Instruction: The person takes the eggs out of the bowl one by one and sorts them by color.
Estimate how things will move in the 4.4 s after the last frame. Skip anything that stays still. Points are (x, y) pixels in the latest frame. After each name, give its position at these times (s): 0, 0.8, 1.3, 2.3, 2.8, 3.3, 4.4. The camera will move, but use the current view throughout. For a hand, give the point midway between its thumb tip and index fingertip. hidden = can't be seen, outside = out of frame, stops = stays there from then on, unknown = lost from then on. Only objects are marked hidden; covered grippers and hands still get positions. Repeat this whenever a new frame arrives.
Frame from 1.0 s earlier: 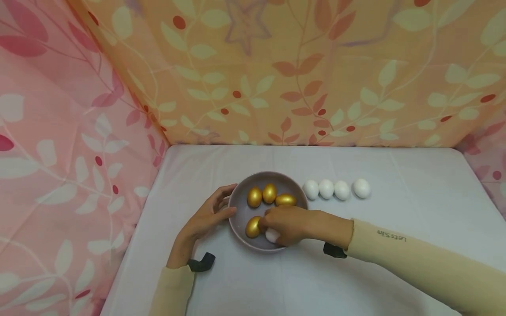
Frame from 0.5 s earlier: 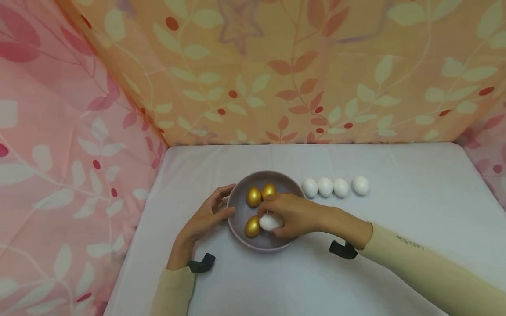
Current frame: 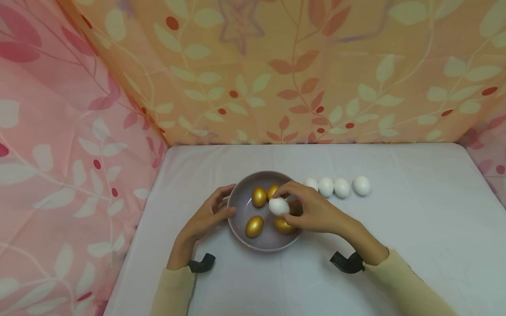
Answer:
white egg: (279, 206) (304, 193) (314, 189) (365, 177) (381, 182) (378, 184) (372, 184)
right hand: (277, 210) (305, 195) (315, 190) (365, 174) (382, 177) (379, 181) (374, 182)

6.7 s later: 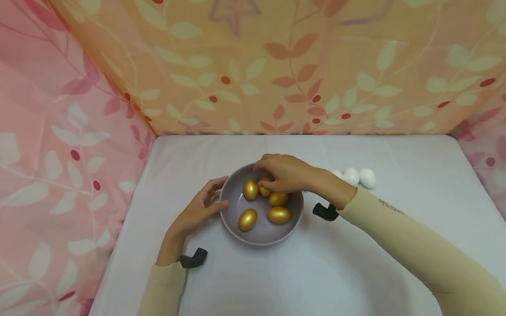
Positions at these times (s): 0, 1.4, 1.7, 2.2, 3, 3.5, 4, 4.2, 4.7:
golden egg: (251, 190) hidden (247, 194) (250, 197) (268, 192) (282, 190) (308, 200) (314, 204) (316, 217)
right hand: (256, 179) (238, 198) (242, 201) (246, 201) (264, 198) (280, 194) (308, 201) (313, 205) (315, 218)

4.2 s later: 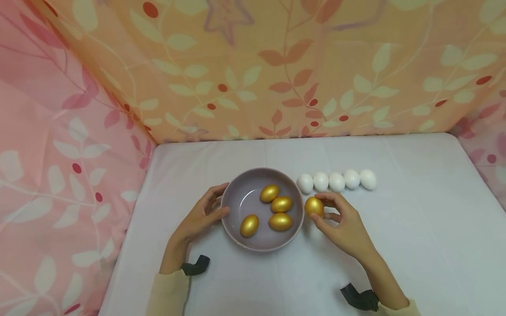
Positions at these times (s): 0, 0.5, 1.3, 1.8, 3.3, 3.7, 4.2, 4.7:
golden egg: (315, 208) (318, 221) stops
right hand: (314, 208) (316, 221) (315, 223) (316, 218) (268, 191) (264, 198) stops

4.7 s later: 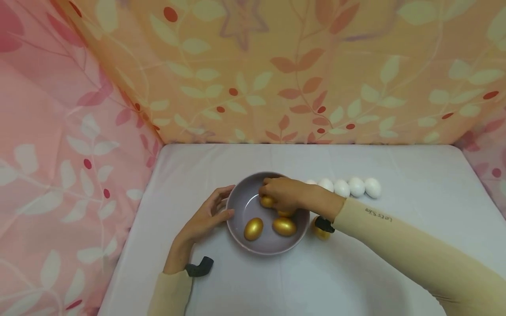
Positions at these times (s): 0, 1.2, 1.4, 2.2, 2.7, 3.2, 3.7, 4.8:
golden egg: (268, 200) (282, 195) (284, 194) (317, 205) (338, 212) (340, 222) stops
right hand: (267, 202) (277, 199) (280, 201) (316, 208) (335, 213) (336, 221) (335, 224) (321, 205)

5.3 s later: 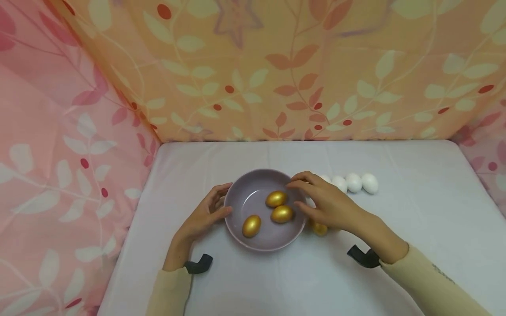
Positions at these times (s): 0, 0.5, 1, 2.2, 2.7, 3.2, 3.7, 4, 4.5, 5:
golden egg: (276, 199) (276, 199) (273, 199) (263, 201) (265, 198) (278, 188) (298, 187) (305, 191) (322, 194) (337, 200)
right hand: (291, 198) (272, 199) (266, 200) (260, 204) (261, 202) (275, 192) (296, 190) (303, 192) (320, 196) (336, 200)

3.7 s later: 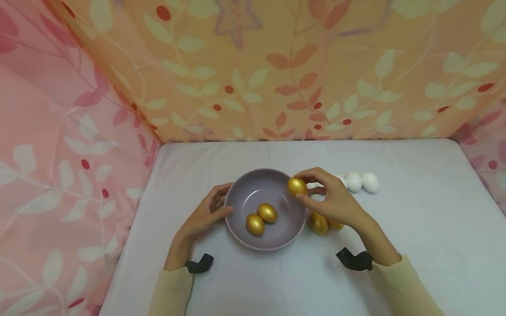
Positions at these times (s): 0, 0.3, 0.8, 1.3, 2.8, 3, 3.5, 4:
golden egg: (297, 187) (304, 190) (321, 194) (336, 199) (351, 216) stops
right hand: (296, 190) (303, 192) (320, 196) (336, 200) (347, 216) (346, 216) (348, 209) (329, 201)

